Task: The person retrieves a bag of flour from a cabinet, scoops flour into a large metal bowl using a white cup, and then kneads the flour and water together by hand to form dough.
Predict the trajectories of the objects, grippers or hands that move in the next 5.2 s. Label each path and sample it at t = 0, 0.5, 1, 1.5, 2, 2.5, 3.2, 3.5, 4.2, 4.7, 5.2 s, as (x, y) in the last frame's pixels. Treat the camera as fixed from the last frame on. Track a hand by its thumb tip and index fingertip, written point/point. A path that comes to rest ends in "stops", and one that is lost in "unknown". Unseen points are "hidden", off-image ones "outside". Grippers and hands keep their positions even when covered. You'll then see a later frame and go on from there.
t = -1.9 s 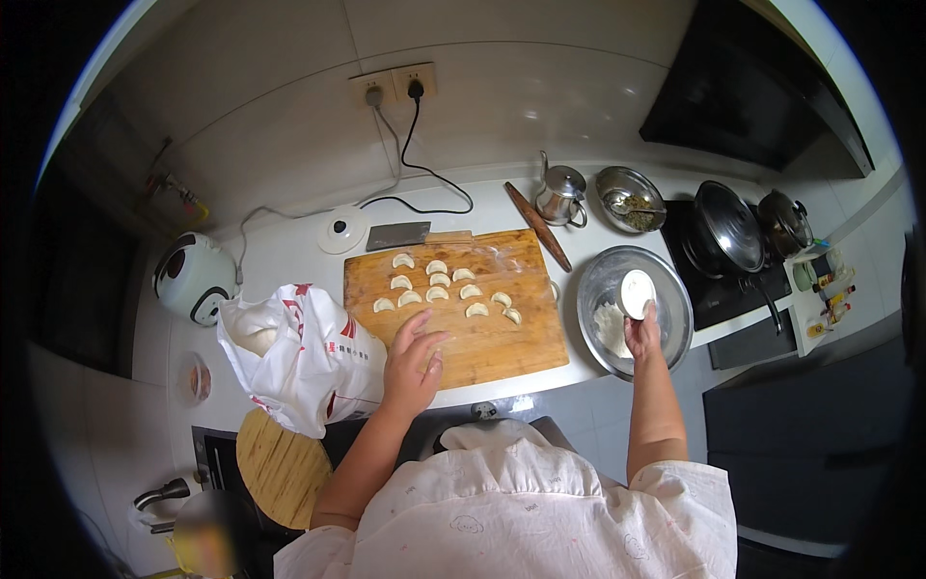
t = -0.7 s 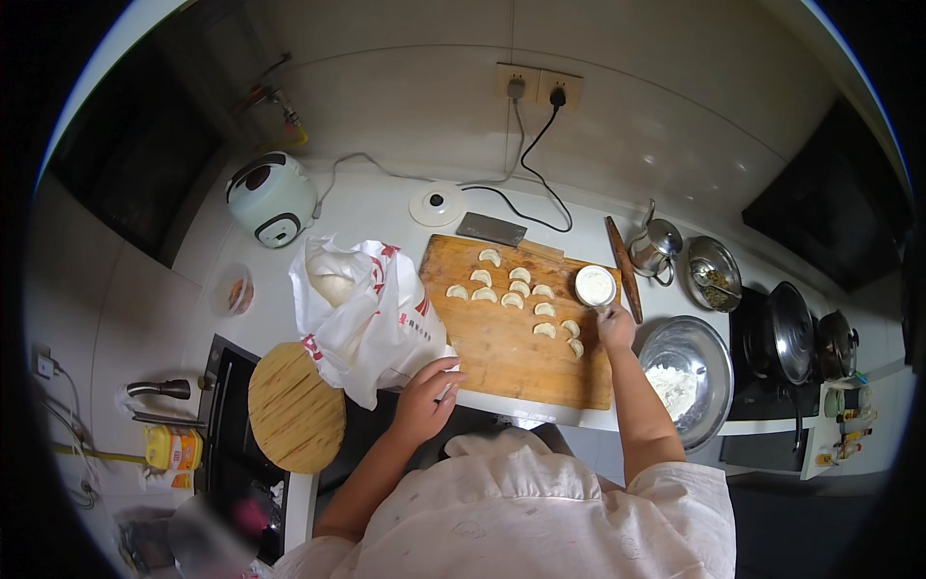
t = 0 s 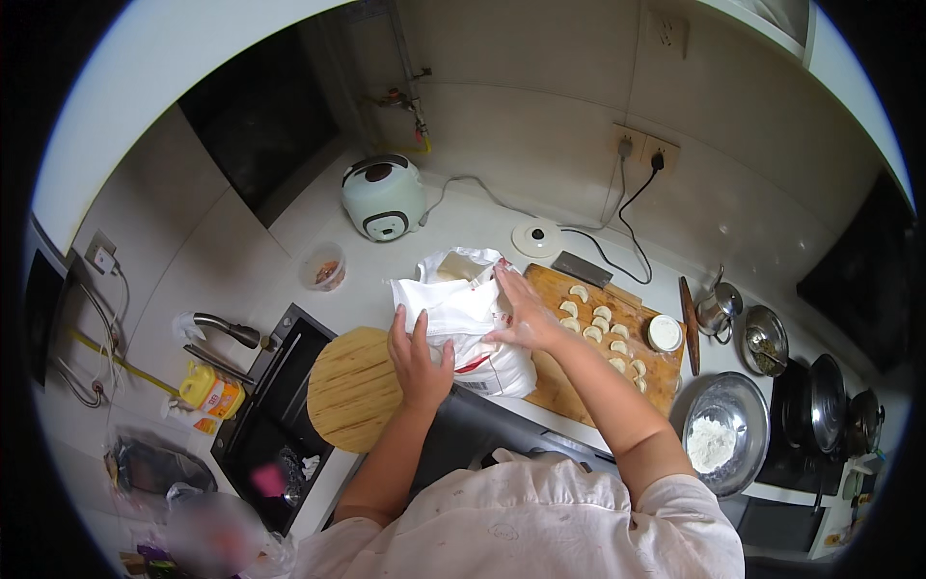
white and red flour bag: (466, 326) (468, 327) (474, 326) (477, 323) (475, 325) (475, 326) (479, 344) (515, 305) outside outside outside
left hand: (448, 343)/(419, 313) (431, 297)/(399, 258) (453, 297)/(444, 275) (446, 298)/(411, 275) (439, 308)/(416, 298) (437, 311)/(433, 302) (429, 329)/(432, 321) (437, 288)/(430, 269) unknown
right hand: (489, 337)/(500, 271) (453, 313)/(455, 297) (462, 315)/(473, 296) (505, 386)/(532, 362) (498, 395)/(532, 358) (502, 381)/(511, 366) (523, 407)/(533, 367) (576, 378)/(588, 331) outside outside outside

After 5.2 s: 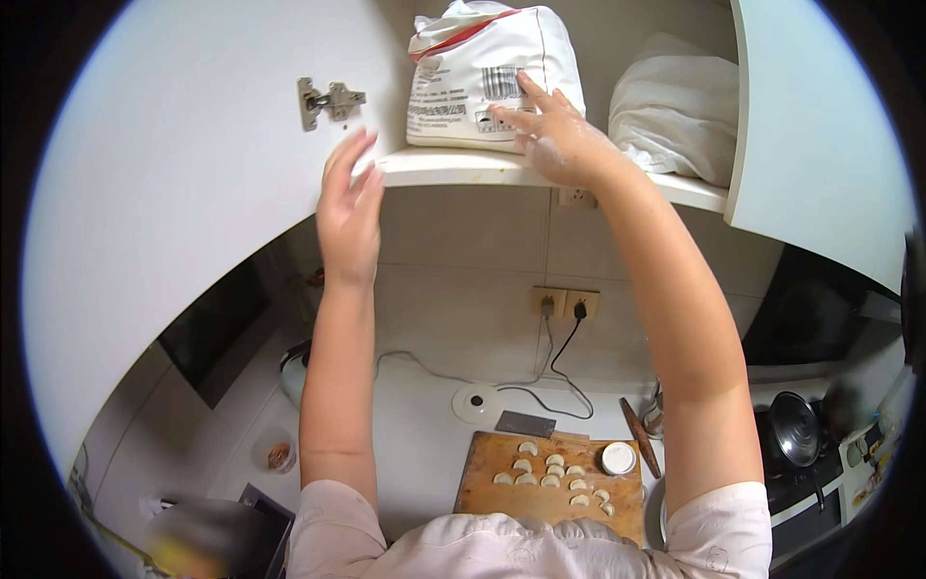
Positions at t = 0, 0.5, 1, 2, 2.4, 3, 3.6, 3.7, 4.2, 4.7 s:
white and red flour bag: (492, 80) (551, 127) (551, 127) hidden hidden hidden hidden hidden hidden hidden
large metal mixing bowl: (691, 521) (691, 521) (691, 521) (702, 506) (710, 504) (501, 481) (405, 481) stops
white cabinet door: (152, 188) (102, 201) (208, 158) (338, 140) hidden hidden hidden hidden hidden hidden
left hand: (372, 172)/(365, 138) (148, 381)/(94, 353) (370, 460)/(241, 394) (420, 556)/(422, 537) (423, 566)/(421, 549) outside outside outside outside outside
right hand: (529, 131)/(498, 113) (609, 381)/(602, 370) (679, 465)/(678, 452) (691, 544)/(683, 544) (699, 549)/(692, 547) (557, 512)/(551, 513) (441, 500)/(436, 505) (440, 505)/(437, 510) (541, 578)/(539, 573) outside/(669, 572)

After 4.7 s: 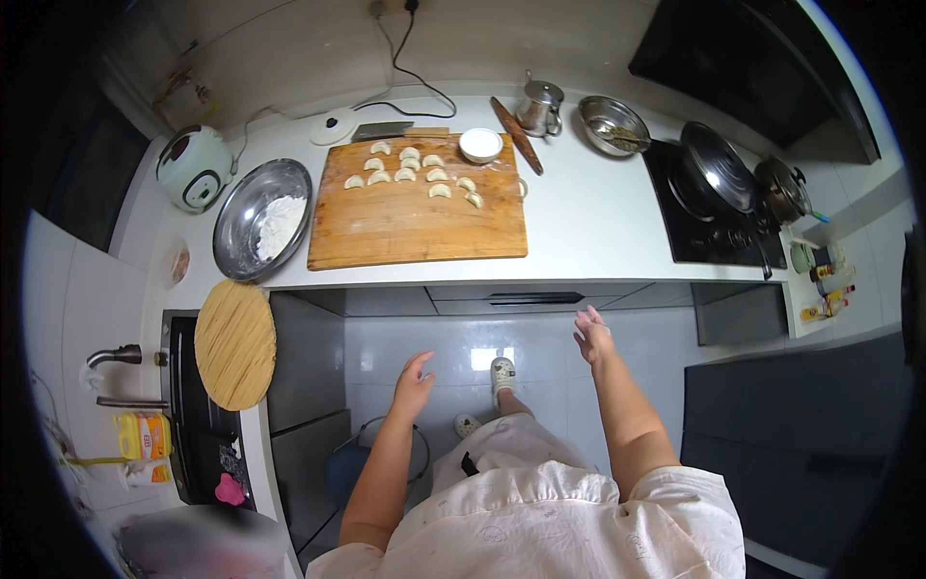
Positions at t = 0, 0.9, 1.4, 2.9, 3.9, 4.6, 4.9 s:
dark dish drawer: (535, 300) (556, 298) (551, 345) (561, 388) (496, 300) hidden hidden
white bowl with dark rim: hidden hidden (610, 307) (626, 345) (515, 268) (281, 404) (244, 447)
left hand: (429, 372)/(430, 352) (466, 345)/(464, 337) (469, 356)/(464, 353) (485, 405)/(498, 367) (456, 319)/(446, 305) (285, 438)/(292, 418) (253, 477)/(254, 458)
right hand: (582, 316)/(584, 309) (573, 312)/(574, 302) (608, 326)/(607, 326) (627, 351)/(641, 328) (556, 268)/(532, 250) (291, 380)/(278, 374) (289, 334)/(299, 331)

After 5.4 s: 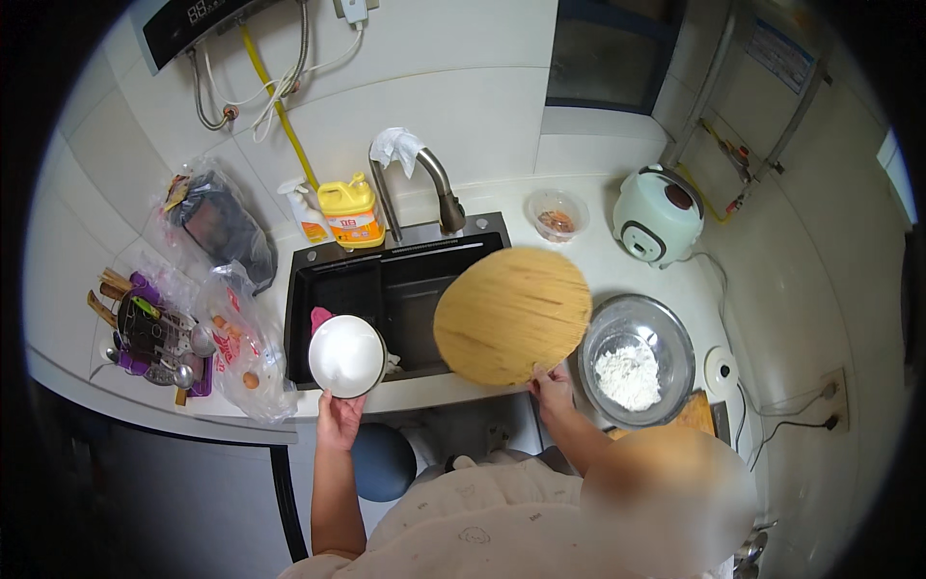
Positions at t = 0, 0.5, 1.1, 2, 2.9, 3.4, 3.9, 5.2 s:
white bowl with dark rim: (347, 356) (373, 340) (400, 311) (468, 284) (449, 278) (452, 271) (456, 267) (455, 263)
round bamboo tray: (512, 316) (550, 224) stops
left hand: (326, 388)/(339, 374) (353, 369)/(366, 363) (380, 331)/(389, 327) (444, 289)/(452, 295) (422, 286)/(432, 288) (426, 277)/(436, 282) (429, 273)/(439, 277) (429, 270)/(438, 275)
right hand: (538, 361)/(539, 363) (566, 258)/(565, 261) (492, 251)/(497, 259) (451, 238)/(455, 235) (452, 218)/(454, 214) (496, 248)/(495, 246) (506, 263)/(505, 263) (508, 275)/(509, 273)

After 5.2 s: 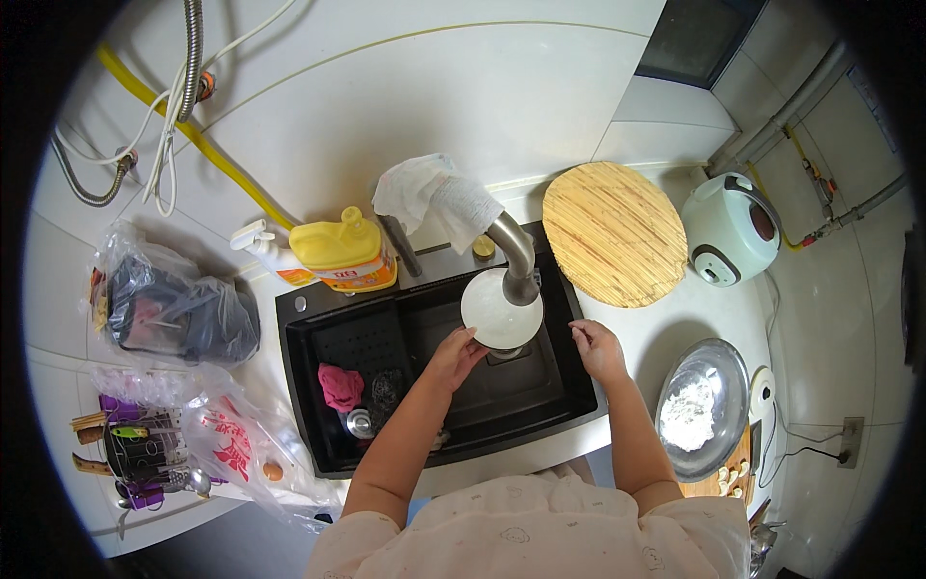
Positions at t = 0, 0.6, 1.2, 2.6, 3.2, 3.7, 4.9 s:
white bowl with dark rim: (502, 308) (431, 332) (411, 347) (669, 373) (685, 376) (691, 380) (661, 350)
round brass faucet knob: (483, 248) (482, 251) (480, 254) (502, 250) stops
left hand: (471, 325)/(479, 322) (403, 354)/(416, 339) (385, 375)/(395, 356) (650, 381)/(648, 370) (669, 378)/(665, 369) (679, 379)/(673, 367) (640, 357)/(638, 354)
right hand: (577, 329)/(576, 323) (497, 270)/(491, 248) (481, 250)/(478, 229) (675, 415)/(677, 400) (706, 444)/(713, 433) (702, 449)/(710, 437) (665, 414)/(668, 395)

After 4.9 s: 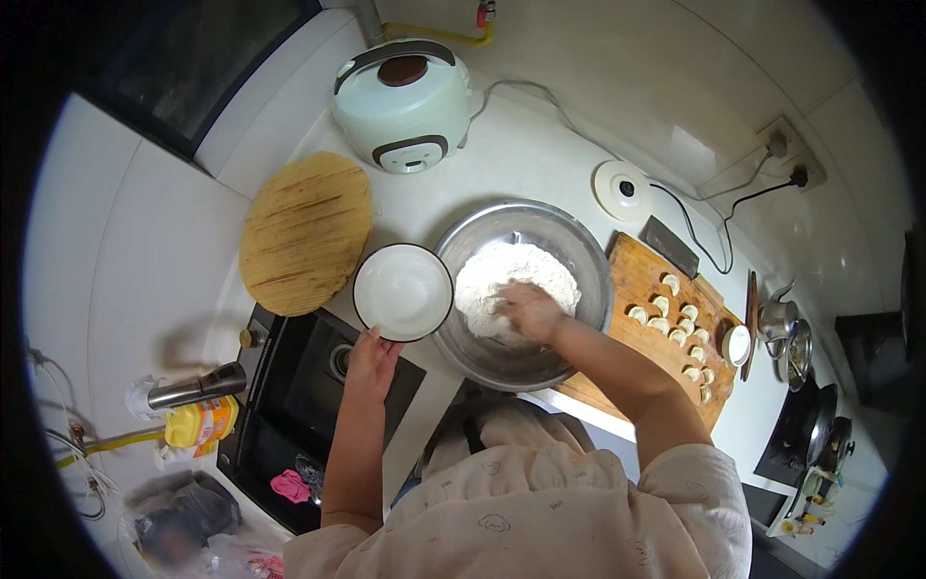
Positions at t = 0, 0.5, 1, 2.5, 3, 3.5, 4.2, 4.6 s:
white bowl with dark rim: (402, 292) (407, 295) (418, 289) (379, 304) (382, 317) stops
left hand: (373, 326)/(384, 316) (380, 328)/(391, 313) (390, 321)/(399, 306) (358, 336)/(368, 323) (366, 349)/(375, 339) (369, 344)/(376, 337) (446, 314)/(424, 279) (441, 310)/(432, 273)
right hand: (509, 315)/(497, 295) (530, 287)/(524, 270) (529, 298)/(527, 279) (487, 271)/(492, 252) (543, 288)/(533, 268) (520, 284)/(518, 260) (499, 271)/(507, 250) (550, 324)/(537, 303)

